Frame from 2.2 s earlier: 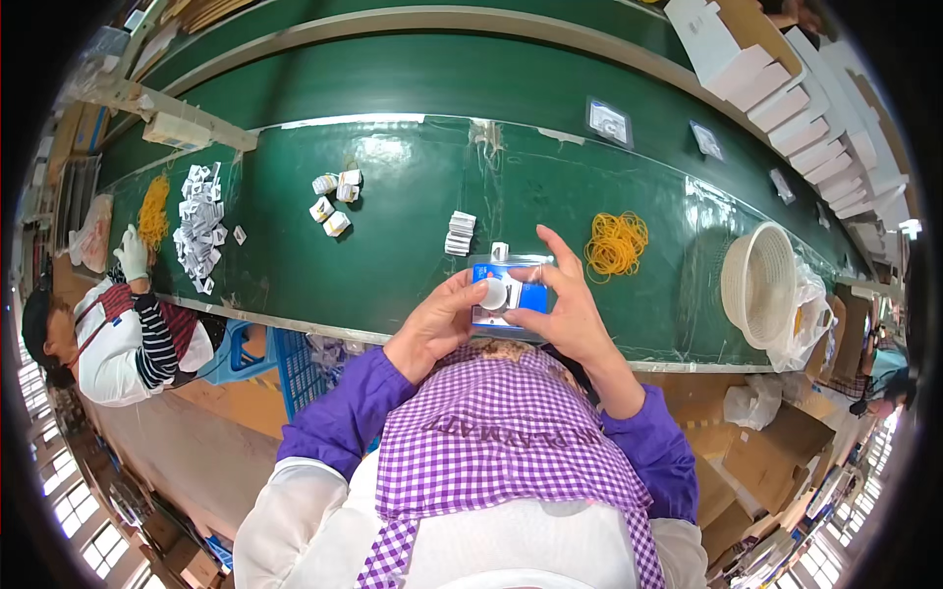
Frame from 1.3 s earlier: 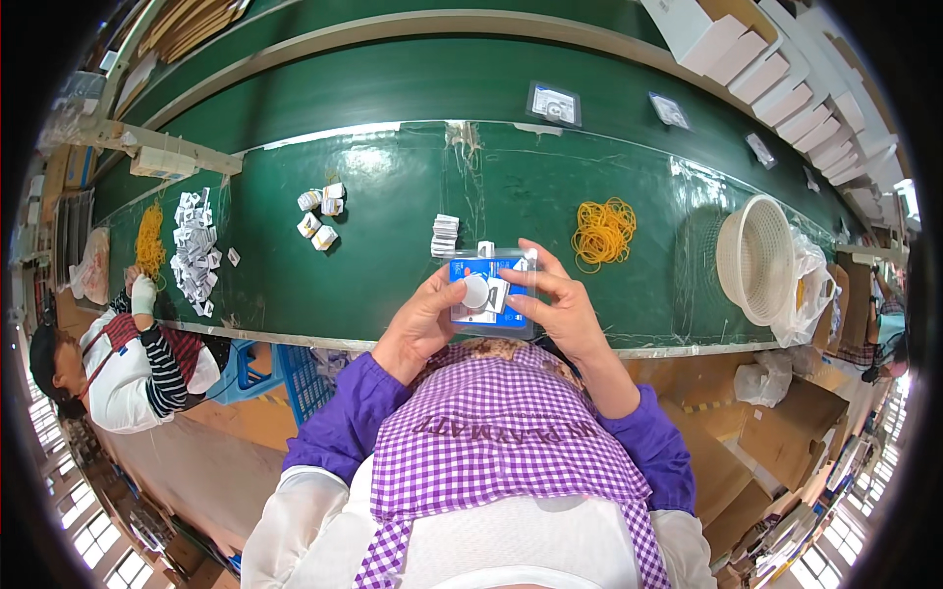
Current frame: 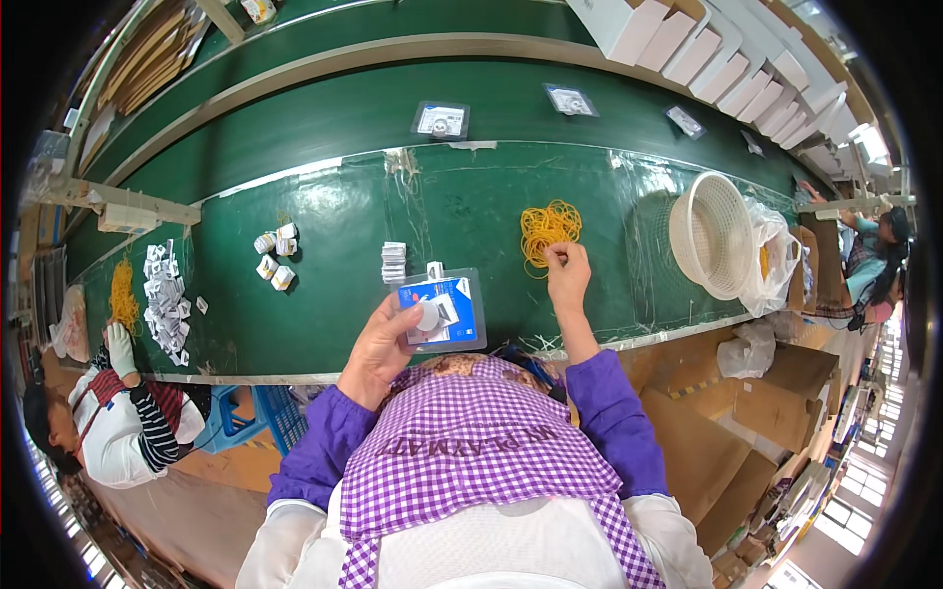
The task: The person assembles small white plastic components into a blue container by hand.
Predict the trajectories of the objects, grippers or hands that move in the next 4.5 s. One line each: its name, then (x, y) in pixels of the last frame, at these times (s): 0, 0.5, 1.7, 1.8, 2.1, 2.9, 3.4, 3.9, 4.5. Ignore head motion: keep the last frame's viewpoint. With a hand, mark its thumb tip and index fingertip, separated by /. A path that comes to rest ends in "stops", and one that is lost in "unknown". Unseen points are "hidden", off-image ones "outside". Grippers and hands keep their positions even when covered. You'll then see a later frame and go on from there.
blue blister pack: (441, 311) (471, 310) (413, 225) (395, 190) (457, 289) (331, 368) hidden hidden hidden
blue blister pack: (570, 100) (570, 100) (570, 100) (570, 100) (570, 100) (570, 100) (570, 100) (446, 61) (442, 214)
small white folded leaflet: (445, 309) (474, 309) (417, 220) (393, 184) hidden hidden hidden hidden hidden
yellow rubber band: hidden (522, 271) (448, 251) (438, 248) (482, 287) (337, 373) hidden hidden hidden
left hand: (420, 307)/(421, 290) (444, 306)/(456, 283) (402, 234)/(405, 231) (363, 206)/(366, 193) (462, 324)/(470, 275) (332, 379)/(341, 344) (365, 310)/(362, 277) (440, 119)/(447, 107) (429, 255)/(428, 243)
right hand: (550, 252)/(554, 252) (533, 265)/(532, 263) (484, 377)/(437, 264) (568, 281)/(471, 233) (489, 275)/(460, 257) (492, 274)/(488, 271) (495, 284)/(492, 281) (493, 299)/(489, 298) (477, 254)/(475, 256)

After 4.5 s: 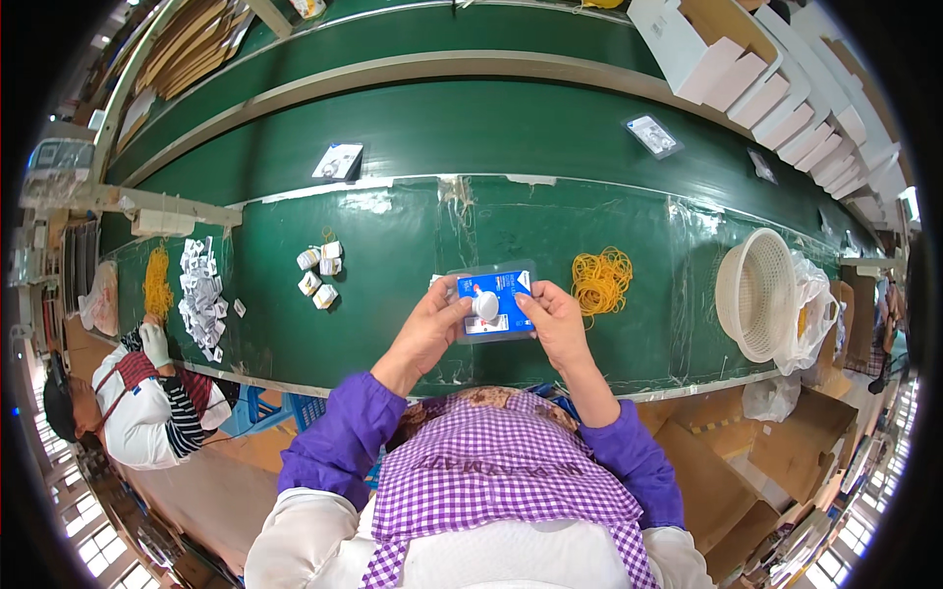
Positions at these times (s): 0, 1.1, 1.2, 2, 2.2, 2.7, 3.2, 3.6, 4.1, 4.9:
blue blister pack: (494, 302) (385, 388) (378, 389) (387, 417) (388, 414) (395, 407) (416, 416) (425, 409) (428, 414) (458, 416)
small white folded leaflet: hidden (482, 308) (485, 304) (492, 342) (496, 340) (508, 343) (498, 347) (492, 351) (492, 343) (480, 347)
left hand: (473, 297)/(473, 279) (394, 339)/(400, 322) (397, 338)/(402, 320) (433, 337)/(437, 314) (438, 336)/(443, 314) (440, 331)/(447, 314) (457, 340)/(463, 320) (465, 346)/(466, 325) (466, 340)/(467, 323) (461, 340)/(459, 322)
right hand: (521, 299)/(519, 300) (484, 313)/(495, 313) (490, 309)/(496, 310) (499, 341)/(499, 341) (502, 341)/(503, 341) (517, 343)/(519, 343) (506, 350)/(510, 352) (502, 354)/(502, 333) (506, 354)/(502, 330) (586, 316)/(589, 313)

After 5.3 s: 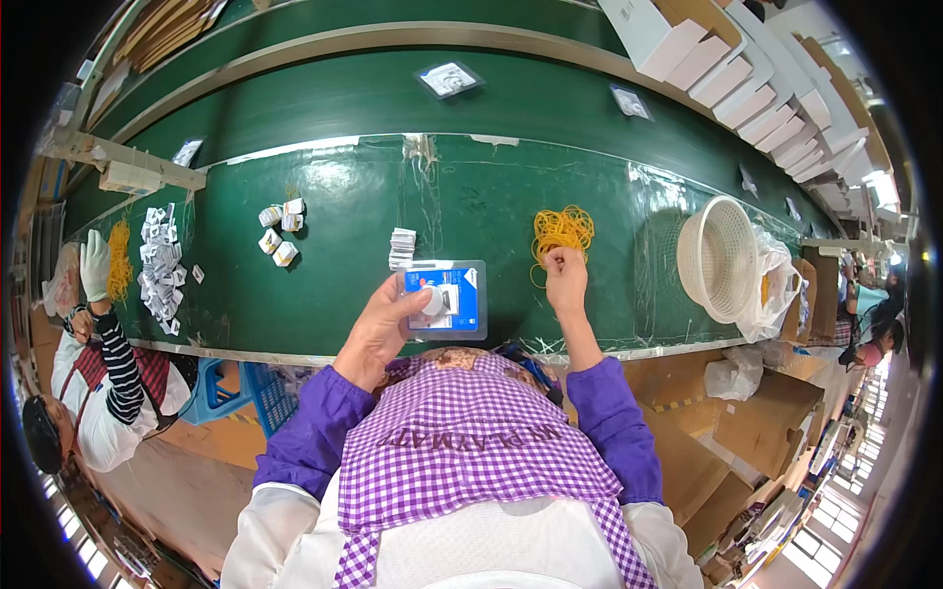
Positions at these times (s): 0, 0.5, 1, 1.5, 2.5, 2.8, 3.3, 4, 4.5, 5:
blue blister pack: (443, 299) (452, 297) (454, 297) (500, 299) (482, 278) (452, 182) (474, 278) (466, 236) (372, 279) hidden
small white folded leaflet: (448, 299) (458, 297) (460, 298) (507, 299) (464, 212) (449, 183) (459, 206) (470, 232) (377, 277) hidden
yellow rubber band: hidden hidden (551, 243) (543, 251) (519, 277) (498, 251) (495, 280) (464, 237) hidden hidden
left hand: (429, 291)/(427, 274) (437, 290)/(434, 272) (440, 291)/(437, 270) (480, 290)/(484, 267) (473, 263)/(467, 249) (423, 195)/(415, 178) (470, 306)/(471, 264) (449, 229)/(440, 223) (359, 278)/(353, 256) (296, 413)/(282, 388)
right hand: (544, 261)/(550, 259) (545, 255)/(550, 253) (554, 240)/(555, 234) (521, 272)/(518, 261) (497, 314)/(513, 220) (593, 289)/(511, 229) (514, 274)/(487, 266) (469, 272)/(460, 279) (475, 292)/(472, 295) (520, 274)/(519, 273)

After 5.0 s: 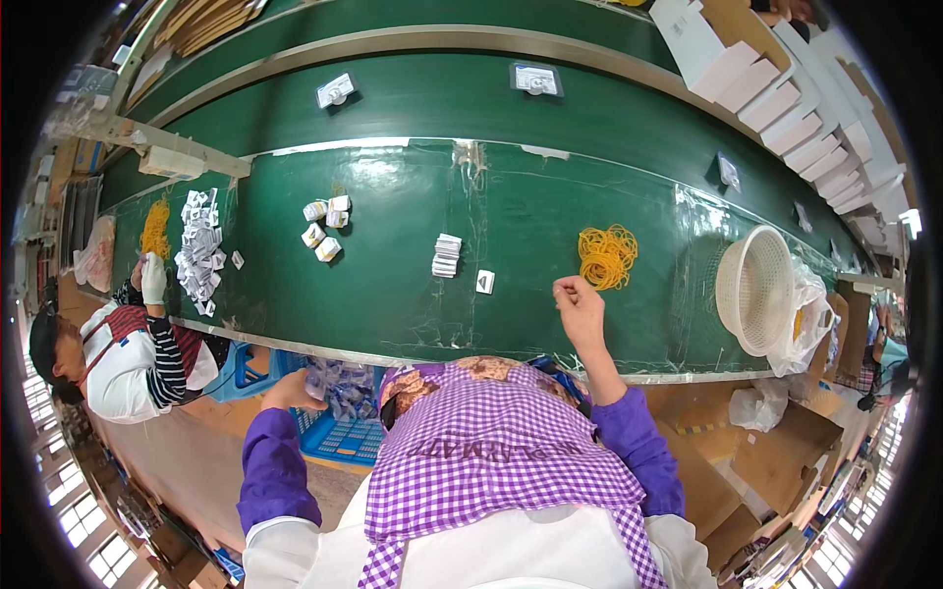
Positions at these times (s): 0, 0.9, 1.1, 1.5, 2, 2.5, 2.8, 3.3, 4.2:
blue blister pack: (536, 80) (505, 71) (491, 74) (512, 160) (462, 293) (403, 315) (421, 308) (452, 309) (480, 322)
small white folded leaflet: (485, 281) (485, 281) (485, 281) (485, 281) (486, 281) (487, 281) (485, 288) (492, 295) (493, 317)
left hand: (323, 403)/(312, 378) (501, 104)/(510, 81) (488, 98)/(498, 81) (483, 159)/(490, 156) (455, 298)/(434, 275) (385, 316)/(383, 299) (400, 310)/(400, 292) (436, 307)/(437, 282) (464, 317)/(469, 296)
right hand: (558, 288)/(558, 287) (538, 302)/(539, 298) (540, 302)/(541, 297) (554, 242)/(550, 235) (484, 299)/(487, 299) (496, 282)/(502, 272) (490, 289)/(500, 278) (503, 293)/(508, 287) (506, 319)/(505, 301)

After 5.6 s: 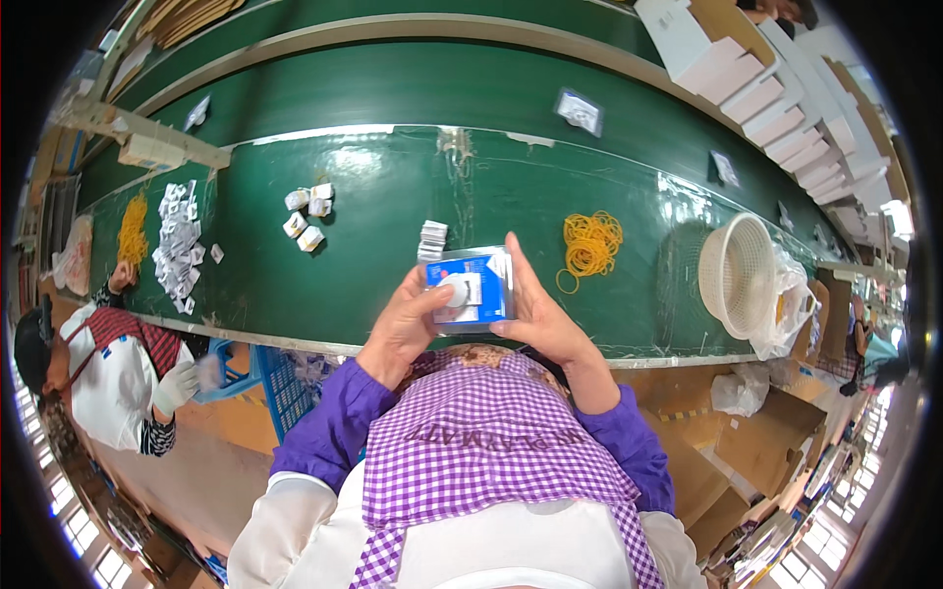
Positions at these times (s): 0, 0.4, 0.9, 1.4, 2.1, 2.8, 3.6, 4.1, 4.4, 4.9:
blue blister pack: (469, 289) (462, 298) (473, 305) (512, 313) (496, 295) (448, 169) (518, 316) (471, 258) (351, 341) hidden
small white folded leaflet: (471, 290) (465, 299) (475, 305) (511, 311) hidden hidden (525, 318) (469, 256) hidden hidden
yellow rubber band: hidden hidden (586, 266) (569, 275) (537, 292) (526, 307) (513, 325) (471, 261) hidden hidden
left hand: (451, 289)/(444, 268) (449, 296)/(445, 275) (458, 302)/(454, 279) (486, 309)/(499, 282) (459, 283)/(477, 272) (418, 179)/(430, 169) (509, 316)/(513, 278) (448, 258)/(443, 244) (347, 347)/(345, 309) (443, 269)/(442, 236)
right hand: (496, 323)/(500, 248) (585, 263)/(593, 260) (589, 262)/(591, 264) (555, 282)/(553, 283) (537, 309)/(521, 262) (558, 332)/(525, 230) (531, 284)/(525, 290) (484, 306)/(477, 300) (492, 298)/(487, 296) (508, 289)/(505, 287)

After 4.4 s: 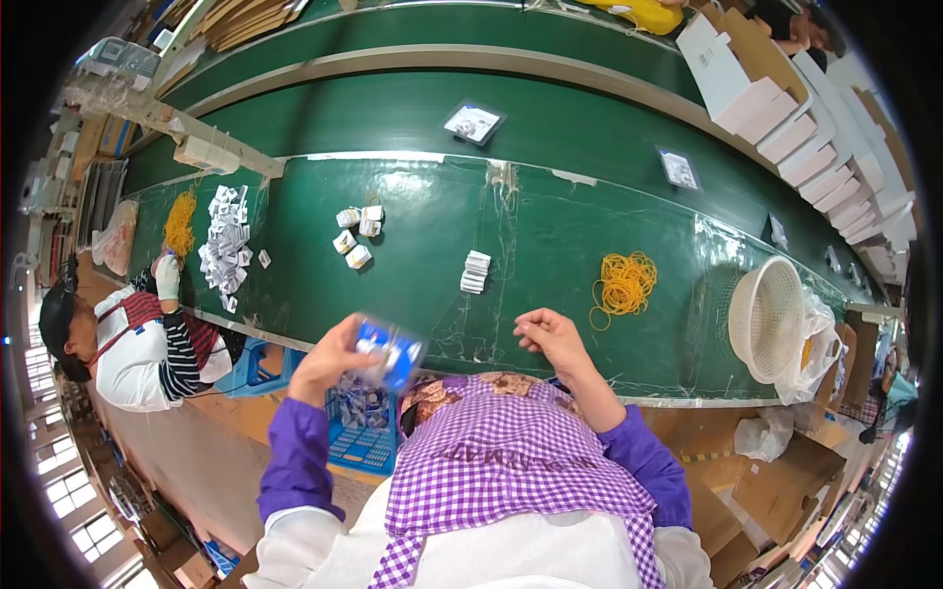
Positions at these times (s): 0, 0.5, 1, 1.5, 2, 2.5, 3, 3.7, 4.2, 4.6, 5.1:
blue blister pack: (678, 168) (678, 168) (661, 162) (632, 186) (535, 301) (468, 335) (423, 320) (436, 316) (442, 307) (480, 309) (509, 328)
small white folded leaflet: hidden hidden hidden hidden hidden hidden hidden (484, 264) (513, 267) (519, 286) (517, 329)
row of white folded leaflets: (474, 271) (474, 271) (474, 271) (474, 271) (474, 271) (474, 271) (474, 282) (482, 295) stops
left hand: (382, 358)/(383, 323) (479, 295)/(480, 265) (654, 171)/(639, 195) (592, 212)/(582, 200) (503, 329)/(496, 310) (461, 340)/(457, 325) (417, 328)/(415, 318) (421, 319)/(425, 308) (435, 311)/(437, 295) (467, 311)/(466, 290) (494, 318)/(499, 305)
right hand: (522, 326)/(518, 324) (539, 319)/(536, 317) (552, 327)/(546, 323) (567, 308)/(556, 311) (549, 306)/(544, 307) (498, 338)/(495, 331) (484, 279)/(486, 266) (498, 270)/(489, 256) (515, 267)/(519, 259) (524, 295)/(528, 293) (532, 327)/(532, 297)

